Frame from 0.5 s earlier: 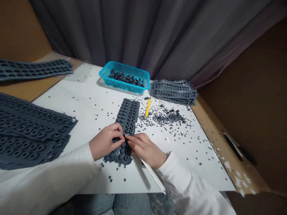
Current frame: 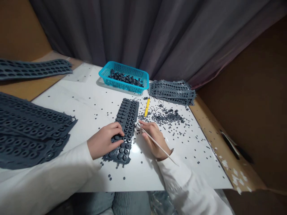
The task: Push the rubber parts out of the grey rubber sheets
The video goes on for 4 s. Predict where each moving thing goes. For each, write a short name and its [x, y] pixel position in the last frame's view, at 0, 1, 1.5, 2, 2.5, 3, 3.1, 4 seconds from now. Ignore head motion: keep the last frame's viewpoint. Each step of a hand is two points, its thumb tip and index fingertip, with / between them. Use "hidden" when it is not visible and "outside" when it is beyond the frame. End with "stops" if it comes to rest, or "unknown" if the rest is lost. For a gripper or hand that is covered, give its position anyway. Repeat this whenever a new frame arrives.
thin white stick tool: [157, 144] [151, 175] [153, 156] [154, 170] [149, 175] [153, 171] [154, 171] [155, 165]
left hand: [122, 139]/[124, 137] [120, 145]/[121, 143] [120, 145]/[120, 143] [117, 150]/[121, 143] [117, 150]/[120, 143] [116, 153]/[121, 143] stops
right hand: [143, 133]/[140, 128] [129, 156]/[125, 151] [136, 147]/[133, 139] [130, 164]/[126, 157] [132, 154]/[127, 148] [132, 171]/[126, 165] [132, 171]/[126, 164] [139, 144]/[136, 136]

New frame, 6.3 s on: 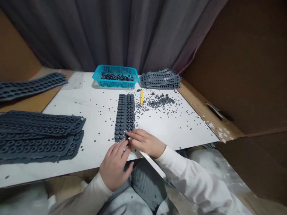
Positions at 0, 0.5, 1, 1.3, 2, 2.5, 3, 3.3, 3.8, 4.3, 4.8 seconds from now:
thin white stick tool: [150, 161] [153, 155] [154, 158] [153, 149] [152, 146] [156, 150] [180, 130] [146, 150] [145, 151] [143, 155] [149, 140]
right hand: [131, 146]/[132, 144] [132, 144]/[132, 142] [132, 145]/[132, 144] [136, 133]/[134, 132] [134, 144]/[133, 142] [138, 136]/[135, 135] [157, 119]/[156, 119] [128, 146]/[125, 145] [126, 146]/[125, 144] [125, 145]/[124, 143] [130, 132]/[124, 131]

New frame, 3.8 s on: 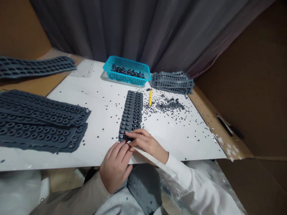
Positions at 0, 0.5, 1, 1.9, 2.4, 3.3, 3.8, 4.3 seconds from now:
thin white stick tool: [151, 158] [148, 161] [158, 147] [153, 156] [151, 157] [153, 144] [151, 142] [202, 150]
right hand: [131, 149]/[130, 146] [129, 146]/[129, 144] [137, 134]/[132, 132] [131, 145]/[129, 142] [133, 139]/[131, 137] [134, 132]/[131, 129] [132, 133]/[130, 132] [169, 122]/[168, 120]

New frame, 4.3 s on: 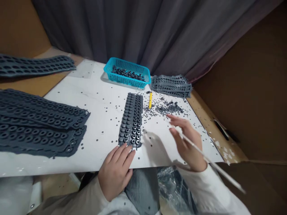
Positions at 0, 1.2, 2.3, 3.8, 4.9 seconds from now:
thin white stick tool: [203, 155] [150, 139] [151, 136] [150, 123] [151, 114]
right hand: [170, 126]/[169, 124] [133, 133]/[132, 133] [133, 129]/[131, 128] [135, 114]/[132, 113] [136, 111]/[133, 110]

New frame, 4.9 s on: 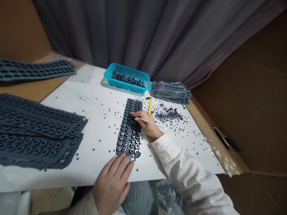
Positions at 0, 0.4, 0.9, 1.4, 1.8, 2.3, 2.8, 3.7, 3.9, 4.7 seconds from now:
thin white stick tool: [150, 122] [148, 128] [146, 130] [148, 127] [148, 129] [147, 123] [146, 126] [147, 122] [152, 117] [149, 113]
right hand: [135, 119]/[132, 117] [133, 124]/[131, 123] [133, 120]/[130, 120] [134, 124]/[132, 123] [133, 125]/[132, 124] [135, 119]/[133, 118] [133, 118]/[131, 118] [135, 112]/[133, 112] [137, 110]/[136, 109] [136, 108]/[134, 106]

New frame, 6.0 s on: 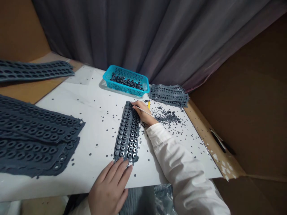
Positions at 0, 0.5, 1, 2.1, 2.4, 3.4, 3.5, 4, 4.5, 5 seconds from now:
thin white stick tool: [144, 112] [147, 108] [144, 107] [143, 104] [145, 103] [141, 102] [141, 102] [144, 105] [142, 107] [143, 104]
right hand: [133, 107]/[131, 105] [135, 106]/[134, 106] [134, 102]/[132, 102] [135, 100]/[134, 101] [135, 100]/[134, 100] [134, 97]/[133, 99] unknown

